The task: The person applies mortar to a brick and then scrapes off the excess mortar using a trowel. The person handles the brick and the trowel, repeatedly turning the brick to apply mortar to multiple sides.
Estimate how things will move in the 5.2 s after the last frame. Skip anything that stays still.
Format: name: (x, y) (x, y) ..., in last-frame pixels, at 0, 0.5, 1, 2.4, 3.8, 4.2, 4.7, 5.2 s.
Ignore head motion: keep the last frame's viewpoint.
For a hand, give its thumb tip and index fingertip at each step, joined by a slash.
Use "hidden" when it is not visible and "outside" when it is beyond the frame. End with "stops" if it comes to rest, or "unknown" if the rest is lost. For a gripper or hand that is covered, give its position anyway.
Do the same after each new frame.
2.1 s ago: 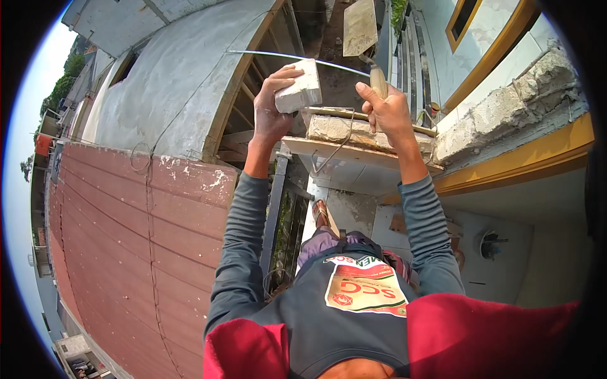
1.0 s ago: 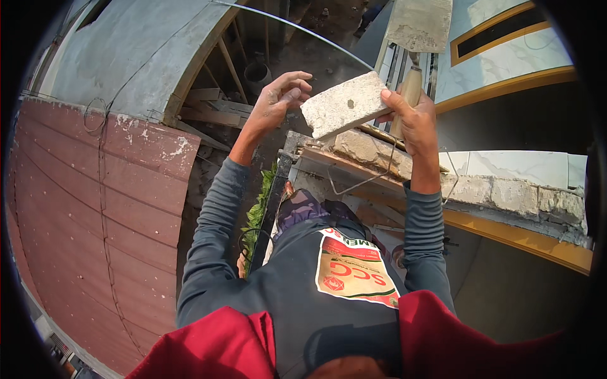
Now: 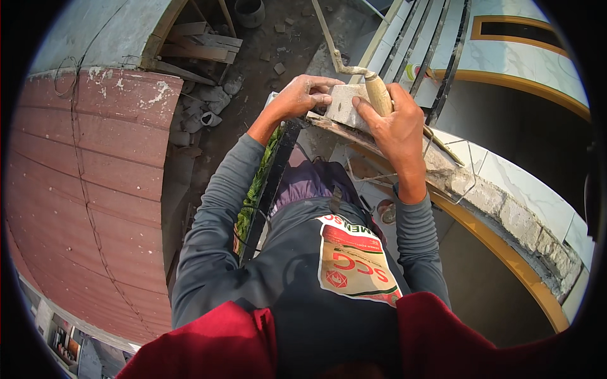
white brick piece: (349, 106) (345, 106) (345, 107) (346, 106) (331, 97) (331, 105) (332, 104) (336, 70)
trowel with wooden handle: (340, 62) (330, 62) (333, 65) (352, 65) (439, 89) (495, 142) (490, 146) (394, 59)
left hand: (328, 100)/(341, 84) (335, 93)/(344, 86) (329, 102)/(340, 90) (336, 94)/(340, 93) (331, 97)/(329, 81) (332, 104)/(333, 88) (333, 102)/(334, 88) (324, 52)/(341, 52)
right hand: (359, 102)/(379, 97) (354, 100)/(373, 95) (355, 100)/(374, 95) (357, 98)/(377, 101) (423, 87)/(431, 91) (471, 154)/(467, 158) (462, 159)/(457, 165) (371, 106)/(391, 99)

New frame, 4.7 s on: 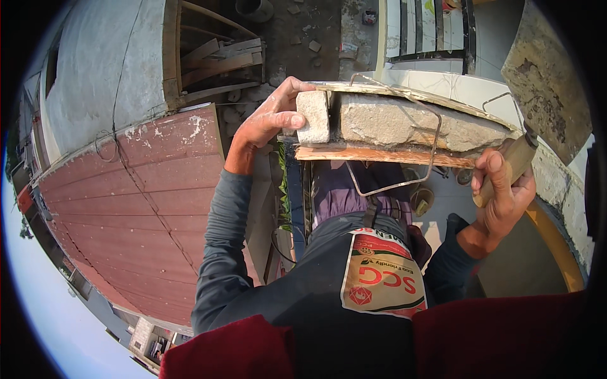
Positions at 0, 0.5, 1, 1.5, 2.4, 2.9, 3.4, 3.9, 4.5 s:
white brick piece: (313, 117) (280, 91) (421, 61) (406, 122) (384, 105) (383, 110) (383, 111) (386, 113) (388, 113)
trowel with wooden handle: (536, 118) (317, 52) hidden (508, 103) (474, 119) (449, 120) (527, 146) (439, 107) (443, 105)
left hand: (303, 122)/(315, 91) (244, 91)/(283, 61) (366, 167)/(371, 59) (396, 147)/(400, 106) (374, 123)/(366, 89) (376, 126)/(373, 95) (372, 126)/(368, 96) (377, 129)/(373, 97) (378, 128)/(375, 99)
right hand: (495, 151)/(493, 154) (315, 135)/(354, 100) (449, 60)/(457, 59) (488, 163)/(469, 145) (461, 199)/(446, 181) (460, 206)/(448, 189) (464, 212)/(455, 199) (444, 193)/(444, 186) (458, 190)/(451, 185)

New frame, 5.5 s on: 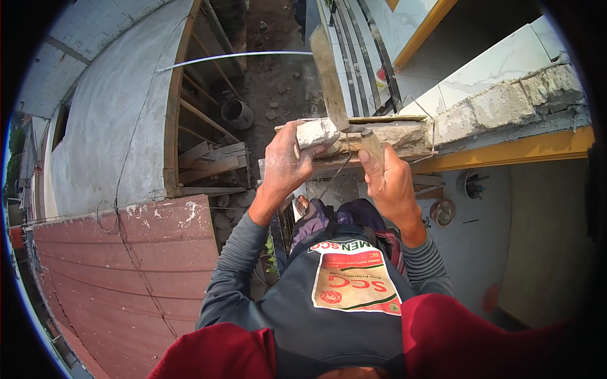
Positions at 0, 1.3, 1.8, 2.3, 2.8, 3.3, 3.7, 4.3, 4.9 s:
trowel with wooden handle: (337, 104) (389, 105) (341, 111) (355, 106) (369, 86) (339, 113) (401, 103) (379, 97) (382, 104)
right hand: (362, 153)/(370, 159) (378, 164)/(380, 172) (369, 162)/(370, 170) (370, 160)/(367, 167) (362, 151)/(362, 160) (365, 161)/(368, 168) (376, 164)/(374, 170) (363, 159)/(365, 163) (364, 163)/(368, 162)

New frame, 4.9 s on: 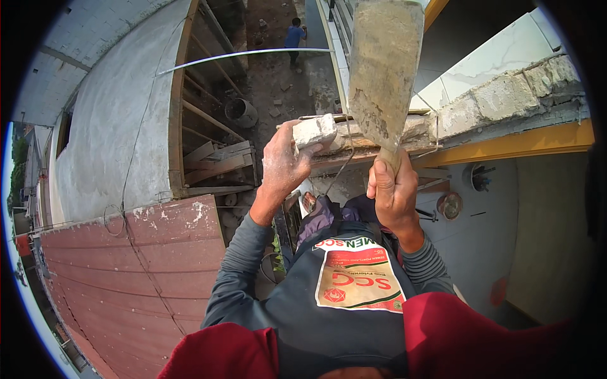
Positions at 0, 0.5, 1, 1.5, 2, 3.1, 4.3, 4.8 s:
trowel with wooden handle: (383, 99) (335, 110) (335, 116) (368, 102) (345, 94) (335, 112) (331, 111) (342, 116)
right hand: (367, 160)/(372, 158) (362, 162)/(370, 157) (364, 161)/(374, 158) (368, 159)/(375, 158) (365, 150)/(374, 157) (366, 158)/(372, 160) (364, 161)/(372, 162) (377, 163)/(377, 174)

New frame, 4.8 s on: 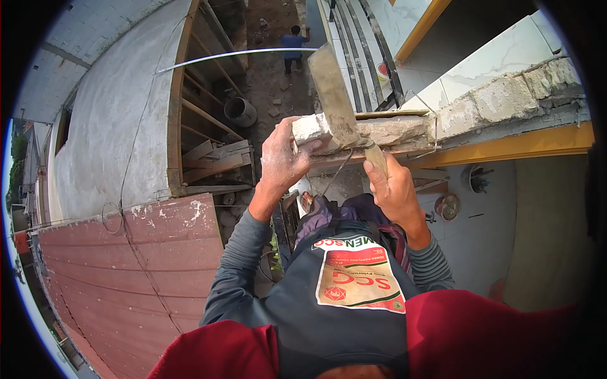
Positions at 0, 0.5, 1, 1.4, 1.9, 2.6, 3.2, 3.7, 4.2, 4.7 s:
trowel with wooden handle: (341, 116) (391, 96) (348, 89) (348, 92) (370, 80) (328, 101) (326, 103) (343, 93) (374, 82) (361, 82)
right hand: (376, 162)/(376, 172) (381, 155)/(378, 168) (366, 142)/(366, 160) (370, 142)/(369, 157) (369, 142)/(374, 149) (359, 145)/(371, 148) (360, 147)/(373, 147) (366, 141)/(374, 149) (375, 136)/(368, 155) (375, 138)/(368, 156)

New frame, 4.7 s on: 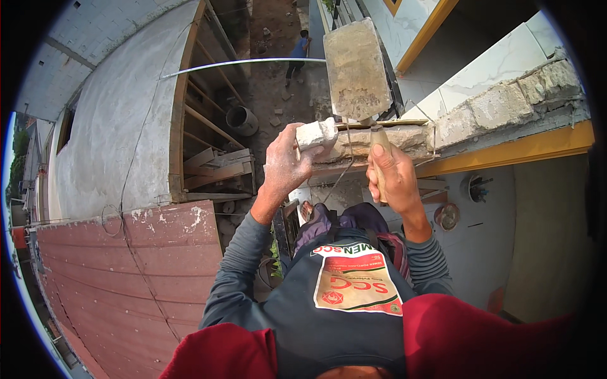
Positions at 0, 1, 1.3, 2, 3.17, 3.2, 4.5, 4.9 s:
white brick piece: (316, 135) (313, 135) (314, 136) (318, 134) (313, 134) (313, 133) (257, 99) (274, 100)
trowel with wooden handle: (362, 93) (335, 116) (334, 117) (367, 99) (327, 117) (328, 117) (356, 50) (311, 55)
left hand: (314, 147)/(306, 129) (314, 147)/(306, 128) (315, 148)/(306, 128) (314, 147)/(306, 128) (315, 146)/(305, 126) (315, 146)/(305, 126) (230, 112)/(241, 95) (254, 122)/(252, 90)
right hand: (375, 147)/(368, 165) (367, 157)/(377, 166) (367, 158)/(376, 165) (372, 158)/(376, 165) (365, 149)/(381, 155) (365, 151)/(381, 156) (360, 99)/(363, 114) (324, 69)/(323, 90)

